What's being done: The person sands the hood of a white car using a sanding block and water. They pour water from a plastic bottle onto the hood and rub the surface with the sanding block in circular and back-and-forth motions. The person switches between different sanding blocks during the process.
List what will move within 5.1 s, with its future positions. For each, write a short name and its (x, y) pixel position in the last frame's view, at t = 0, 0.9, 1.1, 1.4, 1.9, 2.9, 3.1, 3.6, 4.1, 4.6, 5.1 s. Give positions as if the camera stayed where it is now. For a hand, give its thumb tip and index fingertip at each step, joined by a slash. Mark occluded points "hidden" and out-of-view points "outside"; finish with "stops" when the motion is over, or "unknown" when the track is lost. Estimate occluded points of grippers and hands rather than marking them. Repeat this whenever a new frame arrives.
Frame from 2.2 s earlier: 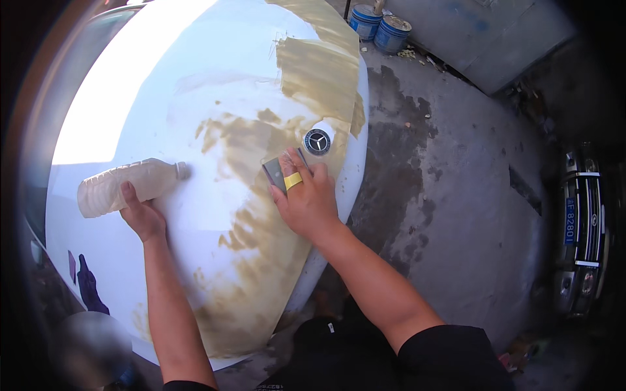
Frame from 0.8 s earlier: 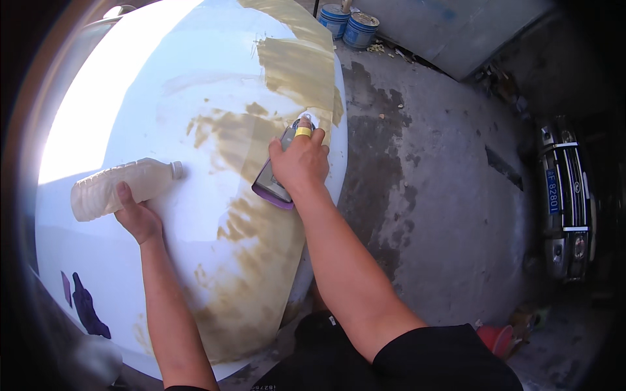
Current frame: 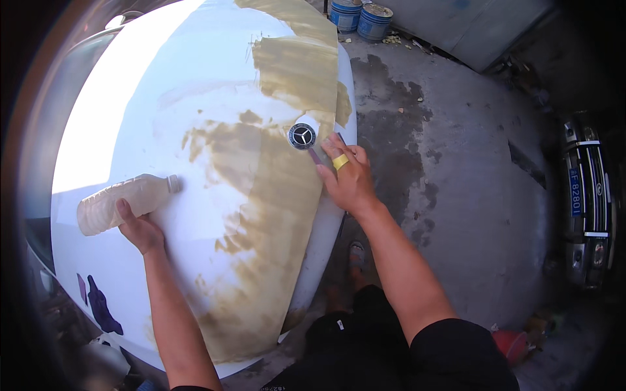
translucent plastic water bottle: (126, 202) (122, 205) (122, 204) (123, 202) (122, 204) (132, 207) (146, 226) stops
gray sanding block with purple sandpaper: (334, 162) (312, 174) (304, 180) (312, 191) (298, 235) (309, 195) (303, 252) (302, 263) (301, 262) (311, 235) (294, 212)
left hand: (116, 202)/(120, 190) (111, 205)/(117, 192) (112, 204)/(117, 190) (113, 203)/(118, 190) (111, 204)/(116, 189) (120, 210)/(126, 193) (135, 229)/(136, 208) stops
right hand: (316, 178)/(316, 149) (302, 178)/(314, 146) (294, 183)/(305, 151) (295, 206)/(299, 175) (290, 242)/(287, 212) (292, 217)/(296, 189) (291, 256)/(292, 230) (291, 266)/(292, 241) (291, 263)/(295, 236) (300, 238)/(307, 212) (281, 228)/(275, 203)

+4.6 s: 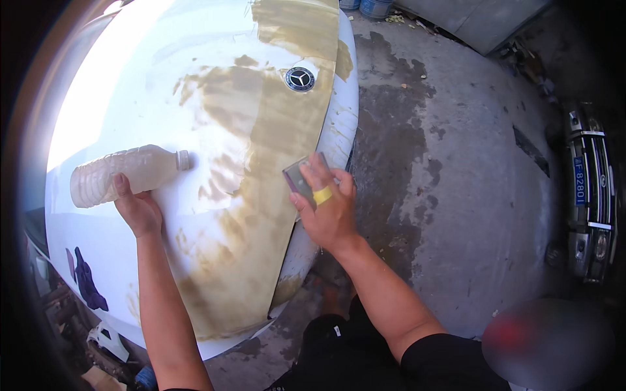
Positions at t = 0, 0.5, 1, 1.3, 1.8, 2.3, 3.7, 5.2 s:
translucent plastic water bottle: (129, 174) (130, 173) (130, 174) (130, 177) (127, 178) (129, 178) (123, 183) (103, 184)
gray sanding block with purple sandpaper: (312, 186) (293, 157) (266, 114) (278, 200) (277, 193) (279, 177) (236, 224) (203, 107)
right hand: (299, 189)/(308, 159) (278, 176)/(273, 146) (254, 137)/(249, 109) (269, 214)/(255, 187) (267, 201)/(252, 174) (271, 193)/(254, 162) (235, 234)/(209, 208) (197, 132)/(192, 104)

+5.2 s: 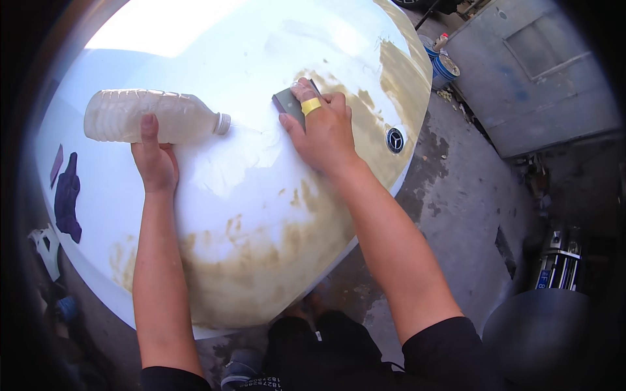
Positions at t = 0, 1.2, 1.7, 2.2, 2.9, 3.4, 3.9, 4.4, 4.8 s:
translucent plastic water bottle: (154, 116) (143, 130) (140, 131) (141, 127) (297, 80) stops
gray sanding block with purple sandpaper: (303, 111) (343, 126) (353, 174) (362, 215) (409, 154) (409, 165) (412, 151) (411, 150) (423, 138)
left hand: (144, 115)/(151, 99) (131, 126)/(141, 113) (127, 127)/(138, 113) (127, 124)/(139, 109) (307, 74)/(284, 61) (301, 73)/(282, 63) stops
right hand: (285, 130)/(294, 101) (325, 137)/(339, 111) (334, 169)/(352, 145) (346, 219)/(361, 194) (396, 170)/(402, 146) (401, 170)/(400, 150) (407, 161)/(400, 146) (403, 161)/(406, 140) (412, 149)/(414, 131)

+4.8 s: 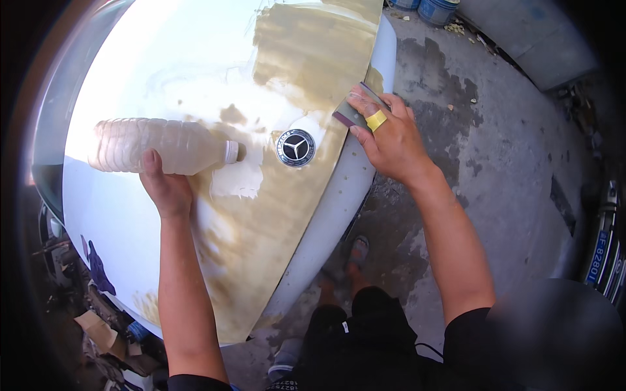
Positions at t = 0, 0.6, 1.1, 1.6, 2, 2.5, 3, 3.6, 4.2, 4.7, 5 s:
gray sanding block with purple sandpaper: (368, 114) (338, 200) (345, 188) (352, 175) (353, 176) (323, 219) (300, 251) (333, 206) (264, 172) (293, 232) (378, 254)
left hand: (144, 152)/(154, 128) (142, 154)/(153, 130) (147, 147)/(158, 121) (150, 143)/(164, 115) (152, 142)/(162, 113) (148, 142)/(161, 115) (146, 145)/(161, 119) (150, 146)/(158, 118) (149, 145)/(154, 119) (153, 141)/(157, 117) (155, 140)/(160, 118)
right hand: (354, 137)/(346, 111) (328, 206)/(330, 174) (329, 195)/(341, 165) (327, 195)/(339, 164) (329, 194)/(340, 164) (311, 214)/(334, 188) (288, 248)/(305, 224) (305, 216)/(317, 185) (243, 185)/(253, 148) (277, 240)/(286, 211) (365, 262)/(382, 234)

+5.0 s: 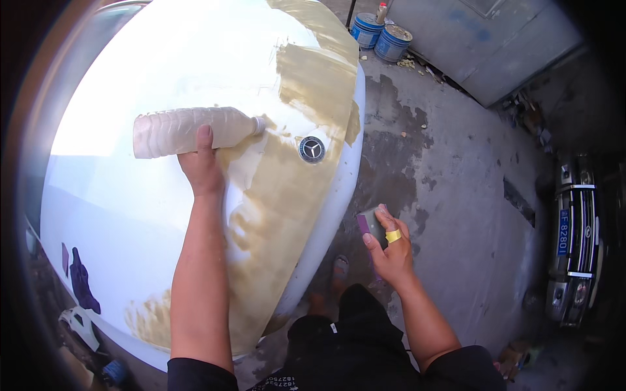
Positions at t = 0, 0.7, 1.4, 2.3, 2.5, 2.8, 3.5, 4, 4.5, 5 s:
translucent plastic water bottle: (196, 131) (182, 142) (196, 143) (196, 144) (193, 149) (194, 144) (191, 145) (188, 147) (241, 248) (286, 267)
gray sanding block with purple sandpaper: (377, 229) (339, 113) (348, 135) (320, 105) (328, 113) (326, 90) (349, 157) (312, 100) (289, 115) (274, 123)
left hand: (202, 126)/(196, 114) (174, 137)/(175, 130) (193, 139)/(183, 133) (191, 139)/(180, 134) (188, 144)/(177, 138) (187, 139)/(179, 134) (189, 139)/(179, 133) (186, 143)/(178, 136) (243, 252)/(216, 258) (300, 275)/(268, 283)
right hand: (368, 237)/(378, 212) (326, 128)/(322, 107) (337, 153)/(333, 129) (312, 120)/(306, 95) (320, 131)/(315, 102) (317, 96)/(318, 71) (341, 169)/(340, 140) (320, 119)/(300, 113) (303, 127)/(291, 138) (290, 122)/(290, 136)

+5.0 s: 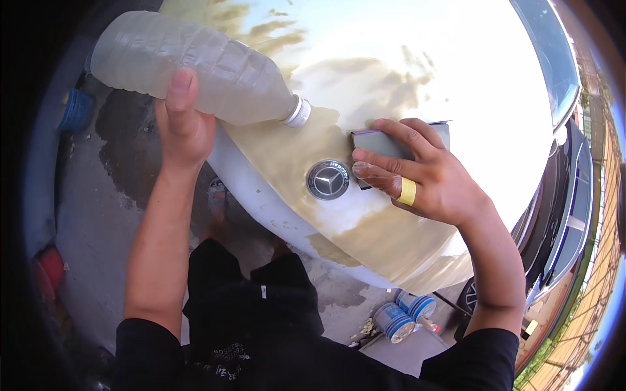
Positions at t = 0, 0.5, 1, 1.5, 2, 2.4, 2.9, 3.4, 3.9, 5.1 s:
translucent plastic water bottle: (196, 70) (176, 165) (174, 195) (169, 211) (168, 199) (179, 187) (154, 75) (205, 8) (251, 202) outside
gray sanding block with purple sandpaper: (399, 154) (390, 171) (375, 130) (388, 204) (406, 164) (410, 191) (497, 151) (489, 161) stops
left hand: (169, 76)/(197, 44) (160, 194)/(163, 134) (185, 213)/(186, 167) (195, 224)/(188, 176) (191, 227)/(168, 165) (204, 217)/(176, 150) (132, 85)/(169, 42) (234, 47)/outside (234, 188)/(286, 167) (340, 50)/(382, 19)
right hand: (383, 179)/(366, 169) (382, 197)/(366, 190) (388, 154)/(357, 148) (386, 222)/(363, 213) (399, 186)/(394, 167) (397, 207)/(400, 186) (488, 149)/(506, 134) (435, 161)/(501, 121) (250, 229)/(323, 178) outside

